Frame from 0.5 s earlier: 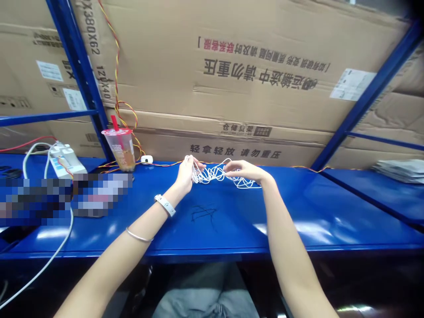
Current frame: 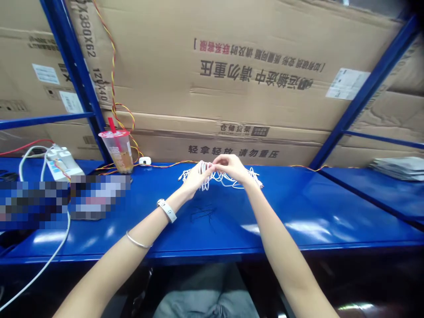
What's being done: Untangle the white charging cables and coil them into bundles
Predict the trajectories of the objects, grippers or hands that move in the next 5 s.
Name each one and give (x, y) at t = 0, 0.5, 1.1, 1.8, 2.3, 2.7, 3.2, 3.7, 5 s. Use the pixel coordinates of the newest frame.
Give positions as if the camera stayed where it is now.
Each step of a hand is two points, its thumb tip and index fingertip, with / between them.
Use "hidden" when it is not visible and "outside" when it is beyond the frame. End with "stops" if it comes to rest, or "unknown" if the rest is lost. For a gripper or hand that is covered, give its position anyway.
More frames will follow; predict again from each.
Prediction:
white charging cable: (204, 175) (194, 178) (184, 171) (194, 169) (202, 173) (206, 172) (211, 171) (186, 159) (205, 166)
left hand: (215, 165)/(211, 170) (192, 157)/(193, 162) (181, 147)/(180, 154) (201, 156)/(200, 163) (217, 175)/(212, 177) (217, 176)/(205, 181) (213, 172)/(211, 177) (189, 156)/(189, 160) (209, 165)/(207, 173)
right hand: (212, 167)/(213, 167) (207, 190)/(209, 186) (206, 194)/(204, 196) (197, 173)/(199, 173) (205, 167)/(204, 167) (206, 162)/(210, 168) (209, 160)/(212, 165) (206, 199)/(204, 198) (209, 165)/(209, 168)

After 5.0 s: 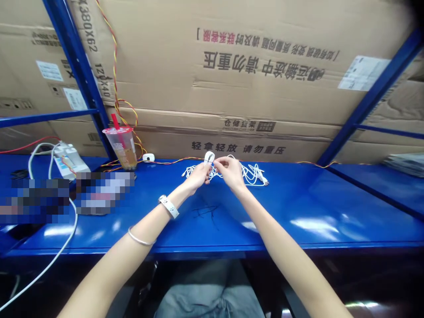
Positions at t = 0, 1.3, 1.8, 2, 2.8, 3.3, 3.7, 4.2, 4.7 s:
white charging cable: (209, 163) (216, 163) (215, 156) (214, 156) (213, 162) (213, 160) (213, 167) (213, 170) (215, 166)
left hand: (212, 162)/(211, 169) (219, 167)/(213, 175) (218, 158)/(212, 166) (214, 157)/(209, 166) (209, 167)/(209, 167) (208, 166)/(207, 167) (212, 169)/(210, 176) (213, 174)/(212, 178) (208, 167)/(209, 167)
right hand: (213, 162)/(212, 164) (218, 164)/(217, 166) (216, 162)/(214, 162) (214, 162)/(214, 166) (212, 167)/(215, 174) (214, 160)/(213, 169) (210, 169)/(209, 166) (213, 166)/(213, 167) (215, 162)/(217, 166)

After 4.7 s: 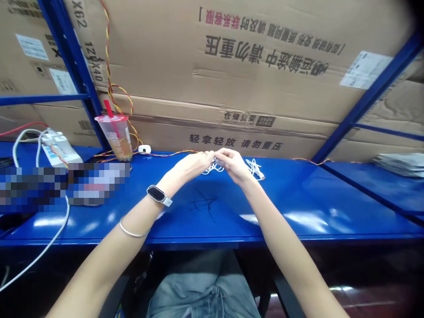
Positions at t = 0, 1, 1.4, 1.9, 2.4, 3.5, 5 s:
white charging cable: (213, 159) (214, 148) (171, 143) (164, 175) (162, 180) stops
white charging cable: hidden hidden hidden (223, 163) (221, 162) (210, 152) (207, 169)
black twist tie: hidden (210, 150) (168, 148) hidden hidden hidden hidden
left hand: (207, 160)/(207, 160) (212, 154)/(213, 155) (174, 148)/(173, 152) (166, 177)/(161, 177) (171, 177)/(164, 176) (185, 145)/(187, 155) (209, 156)/(214, 160)
right hand: (214, 155)/(216, 159) (224, 142)/(219, 152) (218, 159)/(218, 161) (217, 169)/(213, 166) (216, 169)/(214, 166) (234, 145)/(232, 145) (212, 159)/(208, 160)

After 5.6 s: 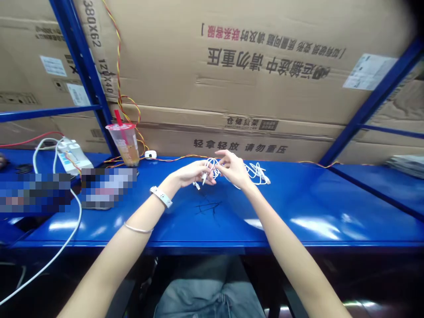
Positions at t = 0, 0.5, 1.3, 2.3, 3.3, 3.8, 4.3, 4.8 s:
white charging cable: (211, 170) (208, 165) (189, 155) (198, 162) (203, 165) (194, 157) (210, 168) (214, 168)
left hand: (215, 172)/(214, 171) (212, 166)/(215, 162) (191, 140)/(191, 147) (202, 149)/(200, 157) (212, 154)/(210, 159) (203, 145)/(202, 153) (226, 172)/(225, 169) (228, 172)/(217, 181)
right hand: (216, 165)/(214, 154) (214, 169)/(215, 175) (222, 164)/(223, 166) (230, 173)/(228, 175) (214, 174)/(215, 176) (224, 162)/(224, 163) (213, 163)/(218, 158) (217, 159)/(218, 165)

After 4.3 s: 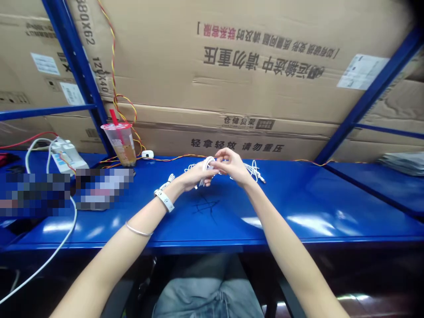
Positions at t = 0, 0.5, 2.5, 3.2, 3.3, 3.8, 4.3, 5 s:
white charging cable: (207, 168) (211, 168) hidden (209, 159) (208, 158) (210, 155) (209, 155) (220, 162)
black twist tie: hidden hidden (211, 167) (211, 164) (211, 163) (211, 161) stops
left hand: (223, 171)/(222, 169) (225, 171)/(214, 180) unknown
right hand: (210, 162)/(215, 157) (214, 158)/(215, 164) (215, 172)/(215, 171) (211, 161)/(213, 163) (210, 161)/(212, 163) (211, 160)/(210, 162) (217, 153)/(215, 154) (215, 163)/(209, 153)

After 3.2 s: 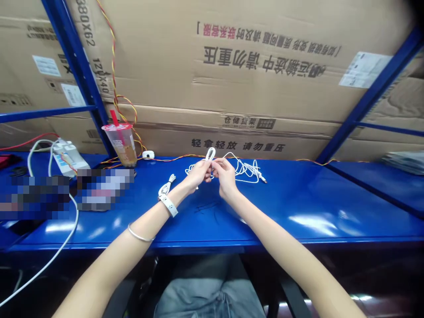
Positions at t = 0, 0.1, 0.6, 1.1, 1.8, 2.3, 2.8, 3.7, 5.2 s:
white charging cable: (209, 159) (209, 158) (211, 155) (210, 155) (221, 162) (216, 155) (212, 157) (210, 161) (222, 171)
left hand: (214, 158)/(212, 167) (213, 158)/(211, 167) (213, 154)/(211, 164) (214, 154)/(211, 165) (219, 167)/(212, 175) (215, 157)/(210, 168) (208, 156)/(207, 164) (207, 164)/(204, 164) (214, 175)/(214, 170)
right hand: (212, 161)/(214, 163) (211, 161)/(213, 163) (211, 160)/(211, 162) (217, 153)/(215, 154) (216, 163)/(210, 153) (218, 160)/(214, 164) (212, 163)/(210, 168) (211, 166)/(211, 170) (215, 168)/(219, 171)

